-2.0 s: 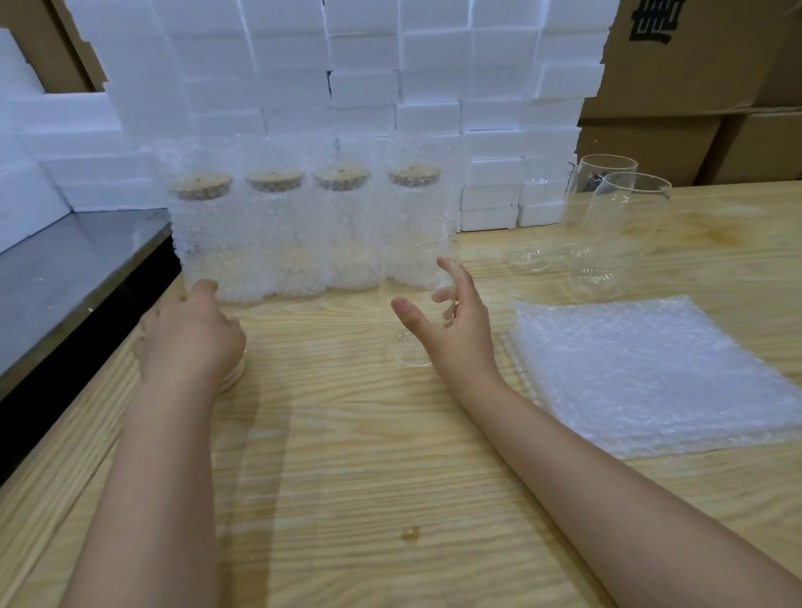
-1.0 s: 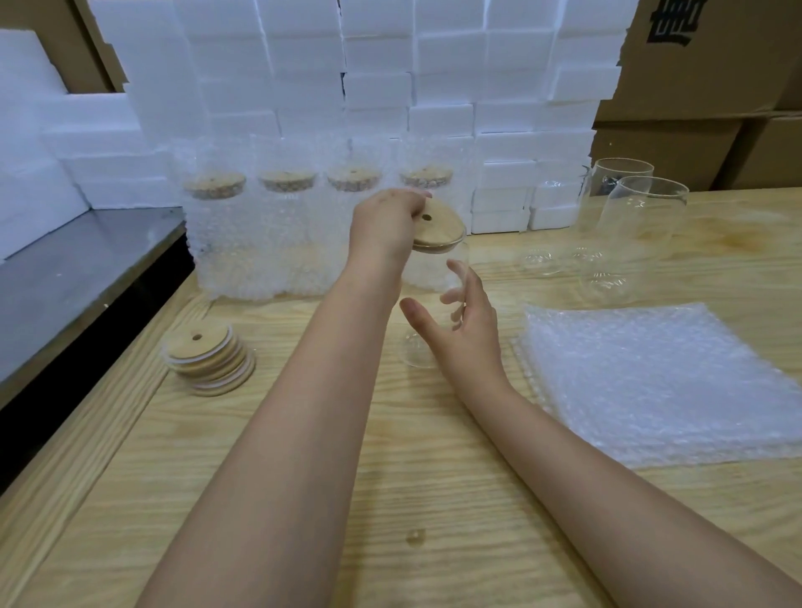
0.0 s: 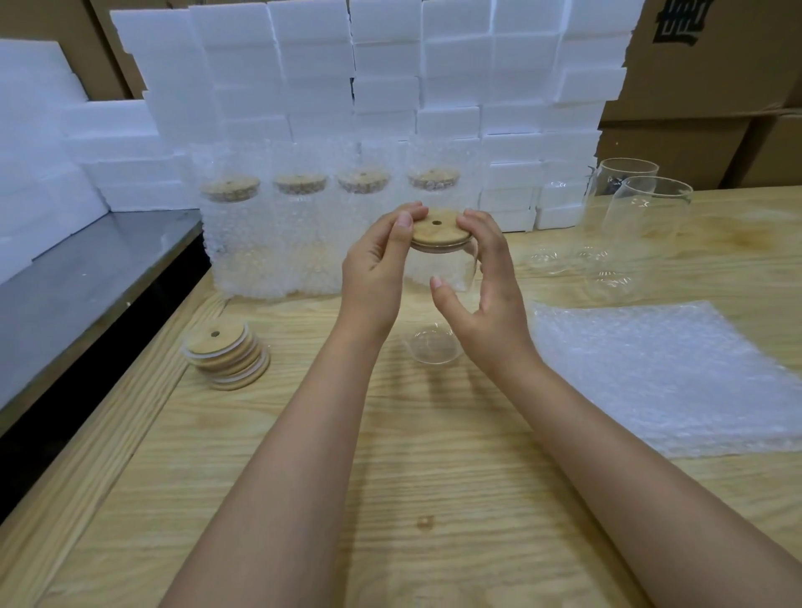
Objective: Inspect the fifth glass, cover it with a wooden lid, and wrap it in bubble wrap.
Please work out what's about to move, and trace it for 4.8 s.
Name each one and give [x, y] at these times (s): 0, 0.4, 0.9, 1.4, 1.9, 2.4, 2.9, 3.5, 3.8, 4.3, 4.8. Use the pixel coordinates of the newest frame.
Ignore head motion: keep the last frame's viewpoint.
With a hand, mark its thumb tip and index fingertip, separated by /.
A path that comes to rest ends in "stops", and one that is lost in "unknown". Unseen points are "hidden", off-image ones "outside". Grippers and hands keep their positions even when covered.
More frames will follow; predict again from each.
clear drinking glass: [437, 301] [435, 301] [432, 293] [432, 284] [432, 284] [432, 284] [432, 284] [432, 284] [432, 284] [436, 282] [523, 183]
round wooden lid: [439, 227] [435, 227] [434, 217] [434, 217] [434, 217] [434, 217] [434, 217] [434, 217] [434, 217] [436, 216] [591, 111]
bubble wrap pouch: [670, 372] [670, 372] [670, 372] [660, 369] [524, 320] [478, 333] [475, 345] [471, 348] [476, 351] [480, 351] [490, 344]
left hand: [403, 216]/[425, 210] [417, 252]/[394, 219] [439, 329]/[394, 271] [423, 301]/[382, 272] [388, 295]/[401, 298] [420, 314]/[436, 316] [414, 312]/[432, 325] [452, 330]/[457, 313] [430, 330]/[429, 336] [436, 328]/[441, 329] [430, 322]/[439, 322]
right hand: [435, 279]/[456, 222] [434, 276]/[464, 211] [606, 270]/[605, 261] [653, 315]/[654, 315] [475, 327]/[467, 333] [467, 334]/[456, 311] [469, 324]/[474, 341] [477, 326]/[487, 339] [476, 317]/[483, 309] [414, 267]/[445, 207] [549, 147]/[598, 121]

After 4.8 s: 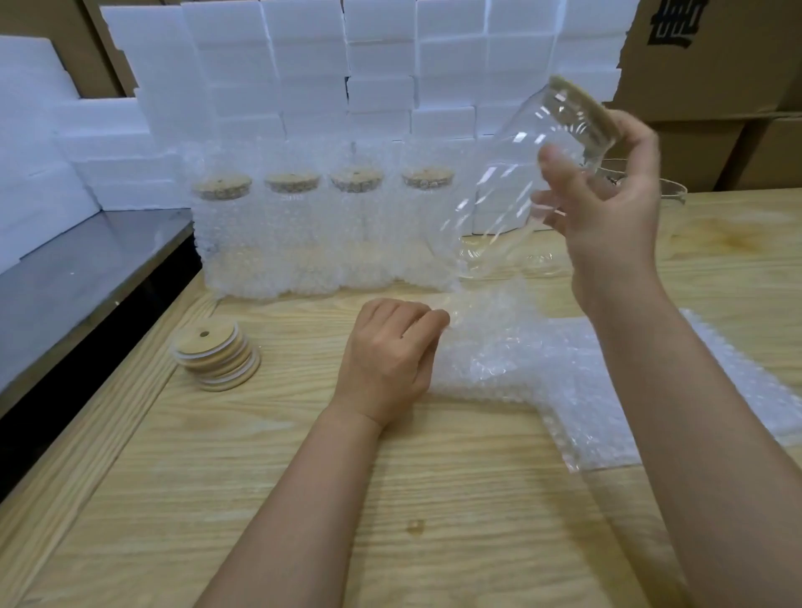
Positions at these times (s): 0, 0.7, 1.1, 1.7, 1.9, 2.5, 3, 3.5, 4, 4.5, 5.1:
clear drinking glass: [516, 182] [507, 223] [466, 248] [464, 271] [462, 273] [440, 288] [430, 297] [436, 299] [431, 299] [422, 286] [422, 287]
round wooden lid: [584, 108] [536, 142] [479, 157] [474, 177] [468, 182] [441, 203] [429, 216] [436, 218] [430, 217] [422, 205] [422, 209]
bubble wrap pouch: [482, 345] [479, 331] [468, 320] [445, 322] [452, 324] [434, 313] [428, 313] [437, 304] [432, 273] [419, 265] [422, 265]
left hand: [423, 322]/[432, 323] [437, 309]/[432, 302] [460, 315]/[419, 271] [454, 323]/[389, 238] [459, 350]/[433, 293] [439, 332]/[409, 268] [442, 336]/[430, 301] [442, 340]/[446, 307] [436, 336]/[429, 288] [420, 308]/[386, 262] [405, 289]/[396, 268]
right hand: [542, 144]/[591, 119] [503, 178]/[548, 139] [451, 202]/[490, 146] [446, 216]/[486, 165] [442, 222]/[478, 171] [420, 246]/[445, 195] [427, 227]/[437, 191] [494, 230]/[496, 225] [535, 164]/[545, 149] [420, 302]/[430, 262] [435, 273]/[457, 256]

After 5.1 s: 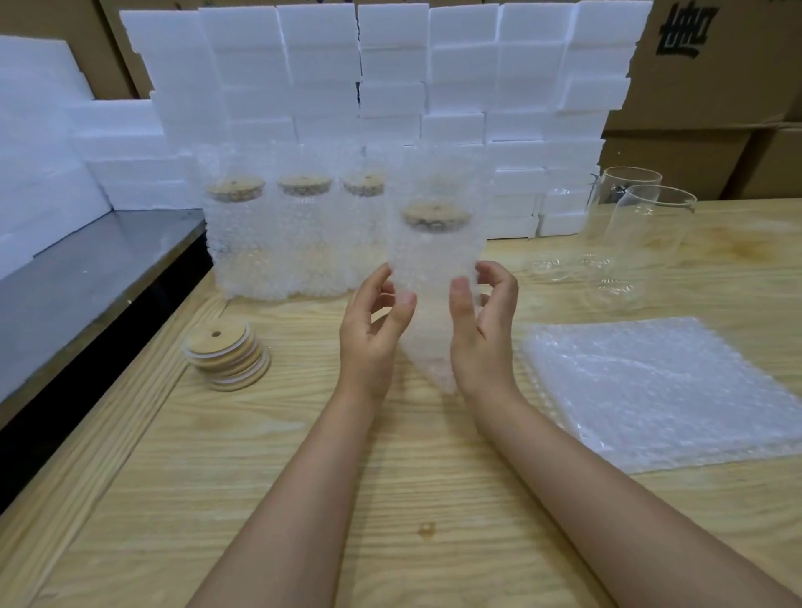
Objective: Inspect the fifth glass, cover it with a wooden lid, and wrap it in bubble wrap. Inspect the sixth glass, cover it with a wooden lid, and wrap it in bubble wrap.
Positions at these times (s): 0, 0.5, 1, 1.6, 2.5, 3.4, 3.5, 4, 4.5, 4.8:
clear drinking glass: [434, 291] [414, 300] [410, 309] [321, 281] [239, 272] stops
round wooden lid: [436, 214] [412, 227] [412, 240] [316, 216] [223, 207] stops
bubble wrap pouch: [435, 270] [412, 271] [410, 277] [321, 253] [236, 244] stops
clear drinking glass: [559, 229] [559, 229] [559, 229] [559, 229] [559, 229] [559, 229] [559, 229] [562, 230] [443, 273] [434, 277]
left hand: [417, 293]/[407, 271] [447, 320]/[420, 280] [424, 342]/[429, 295] [251, 249]/[282, 255] [168, 250]/[198, 252] [407, 322]/[407, 322] [406, 322]/[406, 321] [407, 322]/[407, 320] [478, 336]/[405, 247] [459, 317]/[401, 253]
right hand: [448, 277]/[469, 261] [440, 305]/[412, 282] [391, 368]/[457, 261] [305, 325]/[371, 261] [253, 313]/[286, 261] [526, 222]/[558, 162] [542, 215]/[570, 145] [566, 214]/[562, 180] [453, 268]/[447, 235] [426, 273]/[447, 213]

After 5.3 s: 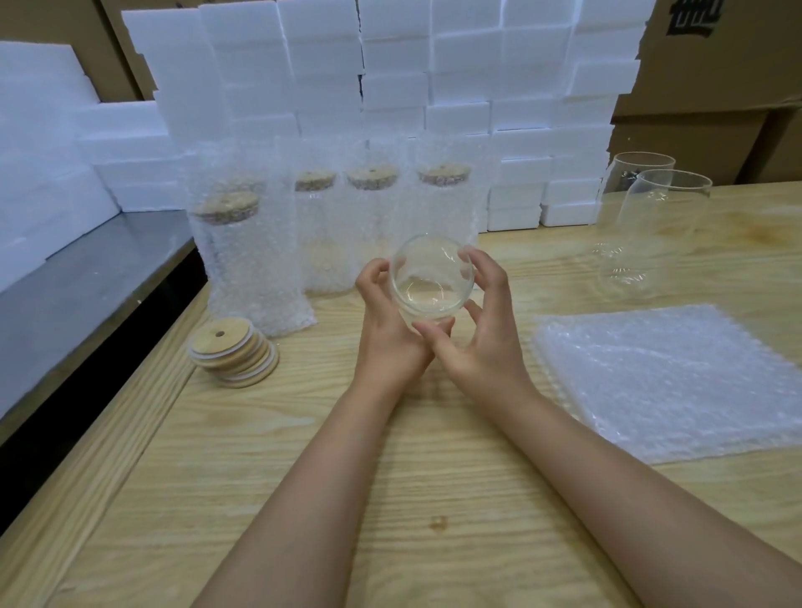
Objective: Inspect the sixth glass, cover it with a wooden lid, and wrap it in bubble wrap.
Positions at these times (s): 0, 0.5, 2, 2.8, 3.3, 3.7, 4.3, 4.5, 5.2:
clear drinking glass: [430, 281] [435, 291] [408, 278] [436, 295] [416, 274] [411, 279] [418, 291] [407, 295] [411, 301]
left hand: [449, 321]/[393, 262] [455, 328]/[409, 256] [438, 301]/[372, 247] [451, 316]/[407, 248] [457, 303]/[385, 242] [443, 286]/[371, 234] [407, 276]/[376, 249] [396, 274]/[361, 250] [392, 268]/[358, 255]
right hand: [415, 320]/[463, 249] [413, 315]/[459, 247] [399, 316]/[410, 231] [420, 249]/[453, 247] [438, 277]/[442, 230] [409, 336]/[445, 253] [457, 283]/[427, 299] [446, 286]/[438, 269] [447, 278]/[421, 264]

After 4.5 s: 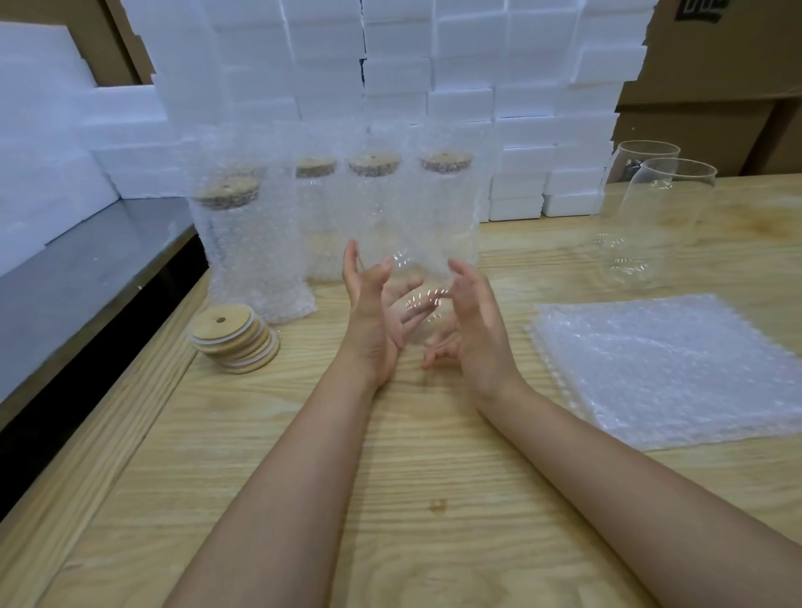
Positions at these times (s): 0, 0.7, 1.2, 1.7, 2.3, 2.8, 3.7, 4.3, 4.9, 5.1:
clear drinking glass: [409, 282] [412, 289] [414, 290] [398, 293] [412, 302] [415, 295] [424, 295] [420, 281] [423, 268] [422, 269]
left hand: [397, 261]/[362, 238] [394, 254]/[359, 243] [391, 253]/[362, 245] [362, 254]/[418, 271] [378, 257]/[434, 279] [384, 257]/[433, 284] [397, 256]/[430, 285] [390, 250]/[362, 221] [389, 251]/[437, 252] [403, 256]/[408, 243]
right hand: [448, 272]/[439, 256] [448, 264]/[422, 250] [387, 325]/[423, 247] [401, 331]/[412, 244] [411, 276]/[433, 263] [384, 309]/[426, 258] [390, 309]/[441, 259] [397, 308]/[450, 275] [455, 280]/[445, 277] [455, 288]/[433, 283]

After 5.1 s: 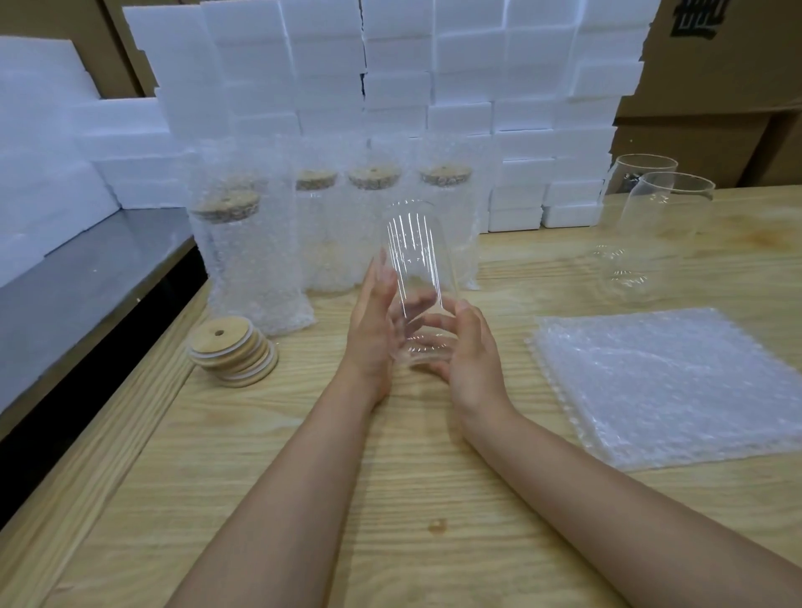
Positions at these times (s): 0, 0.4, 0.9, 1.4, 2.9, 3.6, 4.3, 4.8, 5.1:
clear drinking glass: [421, 282] [422, 282] [425, 276] [414, 272] [437, 266] [436, 266] [439, 264] [428, 272] [432, 276]
left hand: [402, 270]/[407, 256] [412, 273]/[389, 240] [388, 268]/[415, 253] [401, 264]/[395, 251] [426, 292]/[409, 261] [432, 285]/[438, 270] [408, 276]/[405, 256] [428, 275]/[430, 283] [424, 274]/[418, 287]
right hand: [455, 301]/[433, 297] [394, 318]/[459, 286] [449, 293]/[447, 291] [430, 292]/[462, 275] [414, 300]/[470, 265] [469, 282]/[448, 270] [462, 280]/[457, 263] [459, 278]/[449, 279] [412, 299]/[456, 268]

